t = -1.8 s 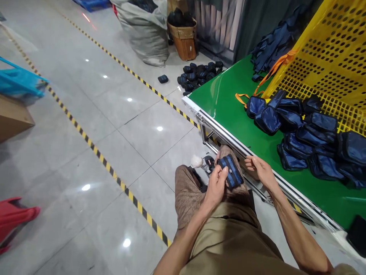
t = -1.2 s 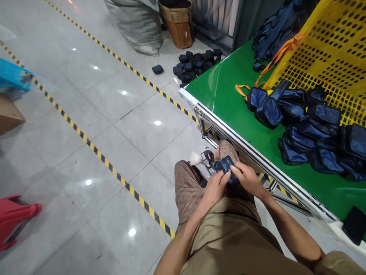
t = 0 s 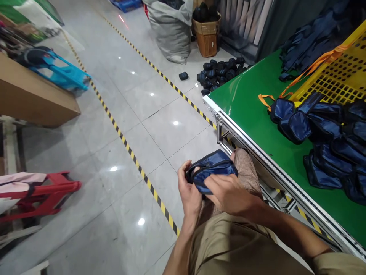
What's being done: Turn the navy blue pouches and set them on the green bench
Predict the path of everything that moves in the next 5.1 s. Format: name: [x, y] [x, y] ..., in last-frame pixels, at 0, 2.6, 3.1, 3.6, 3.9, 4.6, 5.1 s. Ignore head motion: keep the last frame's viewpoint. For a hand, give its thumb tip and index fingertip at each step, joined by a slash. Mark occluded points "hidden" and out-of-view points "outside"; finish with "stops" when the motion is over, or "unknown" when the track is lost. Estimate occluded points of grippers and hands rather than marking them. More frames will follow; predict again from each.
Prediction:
navy blue zip pouch: [212, 170] [218, 165] [214, 163] [214, 174] [225, 203] [247, 210] [245, 211]
left hand: [197, 168]/[193, 164] [214, 157]/[212, 161] [212, 159]/[212, 166] [203, 170]/[205, 169] [217, 184]/[215, 173] [236, 192]/[238, 186] [237, 195]/[235, 190]

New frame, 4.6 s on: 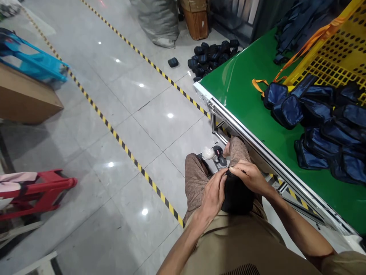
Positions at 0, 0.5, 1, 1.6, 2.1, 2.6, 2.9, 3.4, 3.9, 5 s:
navy blue zip pouch: [237, 192] [235, 194] [234, 194] [237, 193] [237, 195] [237, 192] [236, 186] [232, 135] hidden hidden
navy blue zip pouch: [288, 112] [288, 112] [288, 112] [288, 112] [288, 112] [288, 112] [288, 112] [288, 112] [289, 110] [241, 165]
left hand: [226, 177]/[228, 171] [227, 179]/[225, 175] [222, 175]/[220, 175] [220, 182]/[214, 177] [226, 177]/[225, 175] [234, 175]/[228, 176] [227, 170]/[229, 168] [213, 165]/[212, 162] [230, 178]/[229, 177] [243, 168]/[240, 174]
right hand: [230, 167]/[236, 179] [239, 176]/[232, 173] [244, 179]/[237, 177] [251, 166]/[251, 165] [244, 177]/[246, 177] [243, 176]/[246, 172] [240, 166]/[243, 170] [249, 125]/[242, 120] [283, 117]/[284, 111] [244, 166]/[246, 173]

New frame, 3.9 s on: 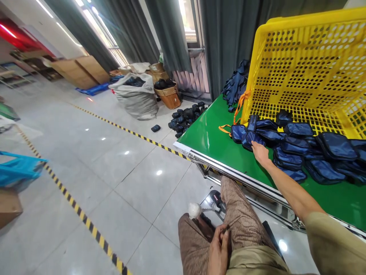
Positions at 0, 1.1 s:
navy blue zip pouch: [253, 141] [232, 210]
left hand: [229, 230]/[230, 229] [234, 213]/[235, 221]
right hand: [252, 147]/[251, 142] [236, 209]/[241, 217]

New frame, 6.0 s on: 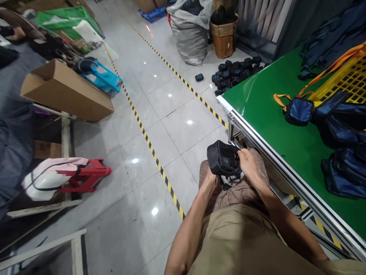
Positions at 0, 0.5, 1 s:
navy blue zip pouch: [223, 159] [225, 164] [226, 170]

